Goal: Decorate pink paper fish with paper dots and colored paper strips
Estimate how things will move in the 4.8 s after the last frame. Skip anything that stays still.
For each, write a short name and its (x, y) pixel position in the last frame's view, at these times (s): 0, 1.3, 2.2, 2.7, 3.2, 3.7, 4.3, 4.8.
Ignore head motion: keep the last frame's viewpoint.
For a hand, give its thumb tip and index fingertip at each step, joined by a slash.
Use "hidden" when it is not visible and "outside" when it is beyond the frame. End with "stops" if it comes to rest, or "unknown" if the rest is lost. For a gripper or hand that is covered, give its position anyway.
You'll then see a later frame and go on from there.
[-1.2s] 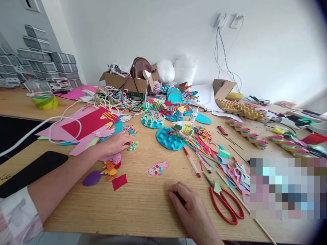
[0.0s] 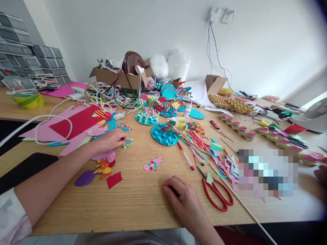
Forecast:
small yellow paper dot: hidden (141, 150) (149, 155) (154, 160) stops
left hand: (125, 141)/(123, 143) (142, 150)/(140, 147) (144, 155)/(144, 155) (142, 172)/(148, 173) stops
right hand: (167, 186)/(164, 192) (163, 164)/(160, 167) (153, 154)/(149, 157) (159, 159)/(157, 162) stops

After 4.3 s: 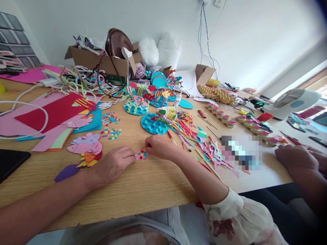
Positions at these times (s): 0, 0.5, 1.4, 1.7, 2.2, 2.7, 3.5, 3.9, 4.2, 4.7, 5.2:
left hand: (132, 160)/(138, 162) (131, 160)/(138, 162) (132, 160)/(138, 161) (131, 159)/(138, 161) (131, 160)/(137, 161) (130, 160)/(138, 161) (131, 159)/(138, 161) (130, 160)/(138, 162) (131, 159)/(137, 162) (128, 155)/(137, 159) (111, 125)/(114, 125)
right hand: (149, 148)/(147, 150) (149, 148)/(147, 150) (149, 149)/(148, 150) (151, 145)/(148, 148) (149, 148)/(146, 151) (148, 149)/(145, 151) (149, 146)/(146, 149) (148, 147)/(146, 150) (149, 146)/(147, 150) (157, 142)/(154, 147) (156, 172)/(155, 177)

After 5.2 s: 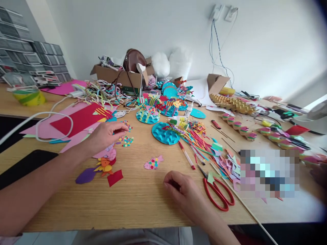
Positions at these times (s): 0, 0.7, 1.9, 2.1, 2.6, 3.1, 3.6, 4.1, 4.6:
small paper dot: hidden hidden hidden (126, 137) (148, 150) (150, 152) (155, 155) (159, 161) (158, 161)
left hand: (126, 133)/(128, 133) (125, 142)/(125, 144) (126, 139)/(125, 143) (126, 138)/(124, 141) (147, 149)/(146, 152) (151, 152)/(149, 155) (151, 154)/(152, 156) (143, 166)/(148, 170) (144, 167)/(149, 170)
right hand: (168, 185)/(166, 189) (165, 187)/(165, 192) (166, 188)/(164, 193) (166, 187)/(165, 192) (156, 155)/(153, 157) (154, 154)/(151, 157) (158, 156)/(156, 159) (163, 162)/(160, 164) (162, 162)/(160, 165)

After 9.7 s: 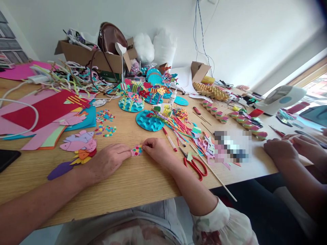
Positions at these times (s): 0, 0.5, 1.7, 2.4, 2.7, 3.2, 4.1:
pink paper fish with colored dots: (137, 150) (137, 150) (137, 150) (138, 150) (137, 150) (137, 150) (138, 143)
left hand: (124, 155)/(132, 157) (125, 155)/(132, 157) (124, 155)/(133, 157) (121, 151)/(130, 153) (121, 150)/(129, 153) (121, 150)/(129, 153) (124, 142)/(129, 139)
right hand: (145, 147)/(141, 150) (144, 147)/(141, 150) (146, 145)/(142, 148) (149, 142)/(146, 141) (148, 142)/(146, 143) (146, 143)/(145, 144) (145, 139)/(144, 144)

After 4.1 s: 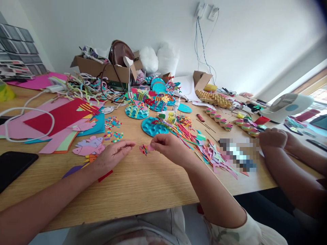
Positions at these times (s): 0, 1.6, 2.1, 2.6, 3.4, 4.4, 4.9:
pink paper fish with colored dots: (146, 149) hidden hidden hidden hidden (67, 117) (67, 117)
plain pink paper fish: (84, 150) (84, 150) (84, 150) (84, 150) (84, 150) (89, 148) (136, 158)
left hand: (132, 148)/(136, 145) (97, 121)/(95, 122) unknown
right hand: (152, 145)/(151, 150) (148, 152)/(152, 156) (148, 153)/(150, 157) (149, 153)/(150, 158) (150, 155)/(149, 160) (150, 157)/(148, 162) (148, 156)/(146, 149)

